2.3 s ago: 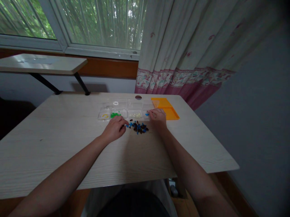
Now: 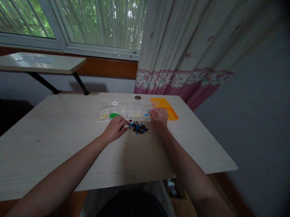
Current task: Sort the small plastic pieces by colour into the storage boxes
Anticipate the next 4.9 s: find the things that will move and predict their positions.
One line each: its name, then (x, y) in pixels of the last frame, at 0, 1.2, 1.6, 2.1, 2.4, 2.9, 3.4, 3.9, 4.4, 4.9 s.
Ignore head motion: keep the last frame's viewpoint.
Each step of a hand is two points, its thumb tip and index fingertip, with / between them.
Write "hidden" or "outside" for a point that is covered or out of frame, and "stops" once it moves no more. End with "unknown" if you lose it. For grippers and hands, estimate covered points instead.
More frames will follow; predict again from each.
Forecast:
small blue plastic piece: hidden (128, 126) (128, 122) (127, 121) (131, 120) (144, 112) hidden hidden hidden hidden
left hand: (128, 128)/(129, 125) (128, 128)/(126, 128) (126, 120)/(125, 124) (128, 121)/(126, 126) (127, 121)/(129, 125) (127, 127)/(129, 124) (127, 127)/(127, 127) (127, 126)/(126, 126) (127, 122)/(126, 125) (128, 123)/(127, 126)
right hand: (151, 111)/(150, 112) (149, 112)/(147, 112) (131, 125)/(130, 120) (129, 124)/(128, 122) (132, 121)/(132, 121) (146, 112)/(145, 113) (149, 111)/(148, 112) (148, 110)/(147, 112) (130, 125)/(129, 122) (129, 125)/(128, 124)

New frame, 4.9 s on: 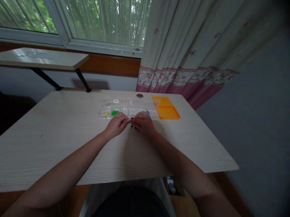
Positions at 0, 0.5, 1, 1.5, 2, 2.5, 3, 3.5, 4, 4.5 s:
small blue plastic piece: (130, 120) (142, 112) (151, 107) hidden hidden hidden hidden hidden hidden hidden
small blue plastic piece: hidden hidden hidden (131, 123) (130, 125) (130, 123) (130, 121) (141, 112) hidden hidden
left hand: (129, 120)/(128, 123) (128, 123)/(131, 122) (129, 125)/(131, 122) (129, 125)/(132, 122) (129, 126)/(129, 125) (129, 123)/(128, 124) (128, 121)/(127, 122) (128, 125)/(133, 123) (130, 126)/(132, 124) (131, 126)/(132, 123)
right hand: (131, 123)/(130, 122) (144, 112)/(142, 112) (153, 107)/(152, 108) (152, 108)/(151, 108) (151, 108)/(150, 109) (136, 119)/(136, 119) (131, 124)/(130, 123) (142, 112)/(142, 114) (153, 108)/(152, 109) (152, 109)/(150, 109)

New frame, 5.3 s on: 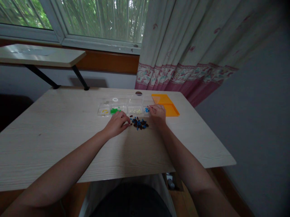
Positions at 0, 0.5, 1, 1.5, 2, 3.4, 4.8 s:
small blue plastic piece: (130, 122) (129, 120) (128, 117) (131, 117) (147, 106) hidden hidden
small blue plastic piece: hidden hidden hidden hidden (131, 121) (129, 117) (138, 112)
left hand: (129, 124)/(130, 123) (129, 120)/(128, 121) (128, 117)/(126, 120) (127, 117)/(127, 120) (128, 122)/(131, 118) (128, 118)/(127, 119) (126, 118)/(129, 115)
right hand: (150, 107)/(148, 107) (142, 111)/(140, 112) (129, 121)/(128, 119) (132, 118)/(131, 118) (150, 105)/(149, 107) (143, 110)/(142, 110) (139, 113)/(139, 113)

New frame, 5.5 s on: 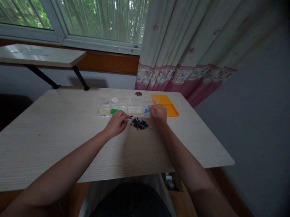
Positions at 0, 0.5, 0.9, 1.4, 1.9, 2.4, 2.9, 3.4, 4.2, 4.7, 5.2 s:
small blue plastic piece: hidden hidden hidden hidden (131, 123) (129, 119) (127, 118) (129, 118) hidden hidden hidden
left hand: (127, 120)/(131, 119) (129, 124)/(132, 121) (129, 124)/(129, 124) (130, 124)/(132, 119) (130, 124)/(130, 123) (128, 119)/(128, 121) (128, 117)/(127, 120) (127, 117)/(127, 120) (122, 114)/(122, 116) (127, 122)/(123, 121) (127, 123)/(126, 122)
right hand: (152, 107)/(150, 107) (151, 107)/(149, 108) (150, 107)/(148, 108) (145, 109)/(143, 110) (144, 109)/(143, 111) (136, 116)/(135, 117) (128, 121)/(128, 120) (130, 119)/(129, 120) (152, 107)/(150, 108) stops

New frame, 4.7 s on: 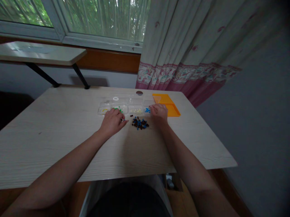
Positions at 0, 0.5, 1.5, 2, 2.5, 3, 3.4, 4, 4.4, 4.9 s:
small blue plastic piece: (126, 121) (127, 122) (130, 118) (146, 107) hidden hidden hidden hidden hidden hidden
left hand: (127, 121)/(123, 120) (127, 122)/(126, 122) (129, 118)/(128, 122) (129, 118)/(131, 118) (129, 119)/(132, 118) (130, 125)/(135, 121) (130, 125)/(133, 123) (130, 125)/(133, 124) (128, 125)/(132, 124) (130, 124)/(131, 124)
right hand: (152, 106)/(150, 108) (151, 107)/(149, 108) (131, 121)/(130, 120) (148, 106)/(147, 108) (152, 106)/(151, 106) (151, 106)/(149, 107) stops

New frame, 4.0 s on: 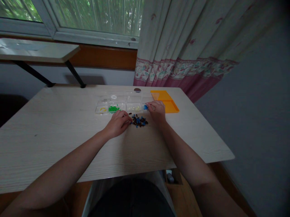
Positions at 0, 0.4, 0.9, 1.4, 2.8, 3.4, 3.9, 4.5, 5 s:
small blue plastic piece: hidden (131, 121) (130, 120) (128, 115) (148, 103) hidden hidden hidden hidden
left hand: (129, 123)/(132, 122) (127, 123)/(131, 122) (129, 122)/(129, 122) (127, 116)/(127, 117) (129, 122)/(130, 116) (127, 120)/(129, 118) (128, 122)/(129, 119) (129, 121)/(127, 122) (128, 121)/(127, 121)
right hand: (148, 103)/(147, 105) (148, 104)/(146, 105) (148, 104)/(146, 105) (138, 111)/(137, 111) (150, 102)/(148, 104) (151, 103)/(149, 104) (150, 103)/(148, 104) (147, 104)/(145, 106) (135, 114)/(134, 115)

